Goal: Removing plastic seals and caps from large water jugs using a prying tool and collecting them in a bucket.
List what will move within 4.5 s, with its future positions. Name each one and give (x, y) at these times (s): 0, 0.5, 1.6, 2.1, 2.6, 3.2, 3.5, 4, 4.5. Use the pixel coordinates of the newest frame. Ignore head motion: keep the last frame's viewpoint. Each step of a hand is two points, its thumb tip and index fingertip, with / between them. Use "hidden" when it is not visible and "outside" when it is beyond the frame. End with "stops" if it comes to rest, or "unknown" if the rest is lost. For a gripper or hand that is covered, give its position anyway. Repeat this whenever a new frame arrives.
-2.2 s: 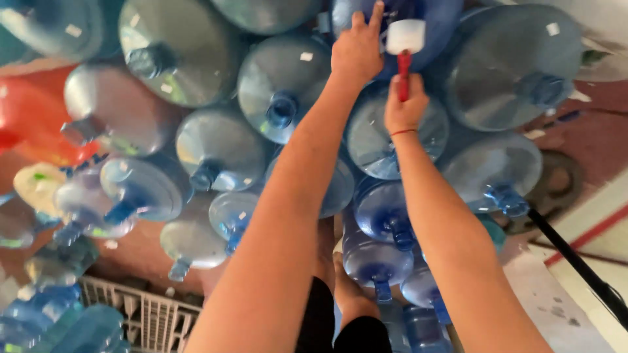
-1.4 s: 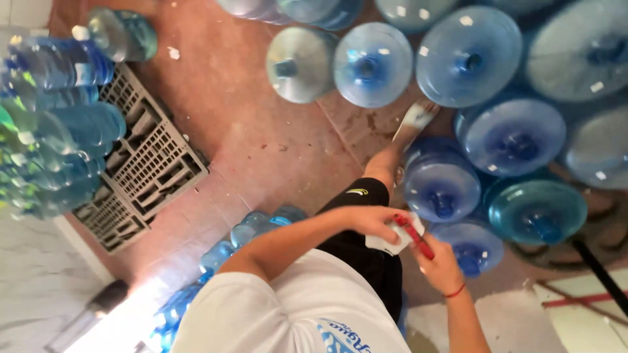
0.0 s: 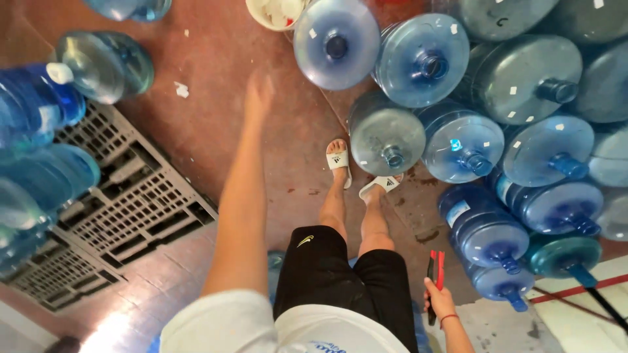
red and black prying tool: (435, 279) (446, 253) (299, 117) (306, 77) outside outside outside outside outside
left hand: (269, 82)/(258, 76) (337, 216)/(332, 212) (171, 203)/(176, 200) (119, 160)/(130, 164) outside outside outside outside outside
right hand: (426, 278)/(427, 292) (436, 257)/(434, 270) (302, 134)/(314, 132) (302, 101)/(319, 103) outside outside outside outside outside

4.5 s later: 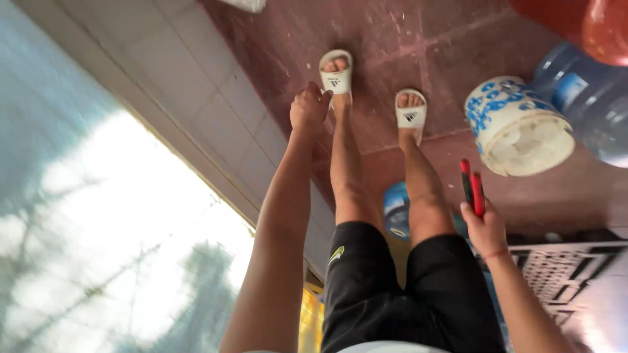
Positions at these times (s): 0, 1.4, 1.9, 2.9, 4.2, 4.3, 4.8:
red and black prying tool: (473, 190) (374, 189) (444, 193) outside hidden hidden hidden
left hand: (332, 91)/(319, 91) (530, 179)/(544, 154) (367, 82)/(357, 62) outside unknown
right hand: (462, 198)/(470, 200) (370, 200)/(377, 194) (443, 205)/(435, 199) (623, 116)/(594, 139) unknown

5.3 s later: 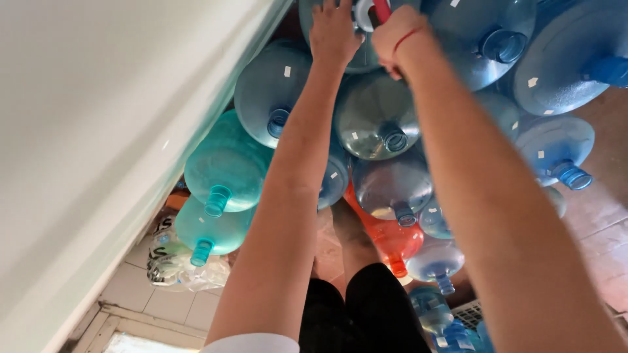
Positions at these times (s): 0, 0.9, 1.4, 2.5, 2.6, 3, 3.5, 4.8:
red and black prying tool: (381, 14) (389, 169) (345, 337) outside outside (357, 352) outside (546, 317)
white bucket with blue pattern: (394, 276) (394, 276) (394, 276) (394, 276) (394, 276) (394, 276) (384, 283) outside
white plastic jug cap: (365, 14) (387, 138) (345, 326) (389, 323) hidden hidden hidden hidden
left hand: (357, 38)/outside (351, 52)/(340, 12) outside/(348, 328) (382, 342)/(373, 315) (377, 352)/(371, 326) outside/(356, 350) outside (540, 331)/(534, 311)
right hand: (387, 44)/(385, 58) (381, 162)/(375, 170) (331, 313)/(340, 300) outside outside outside (367, 271)/(361, 271) (499, 349)/(497, 350)

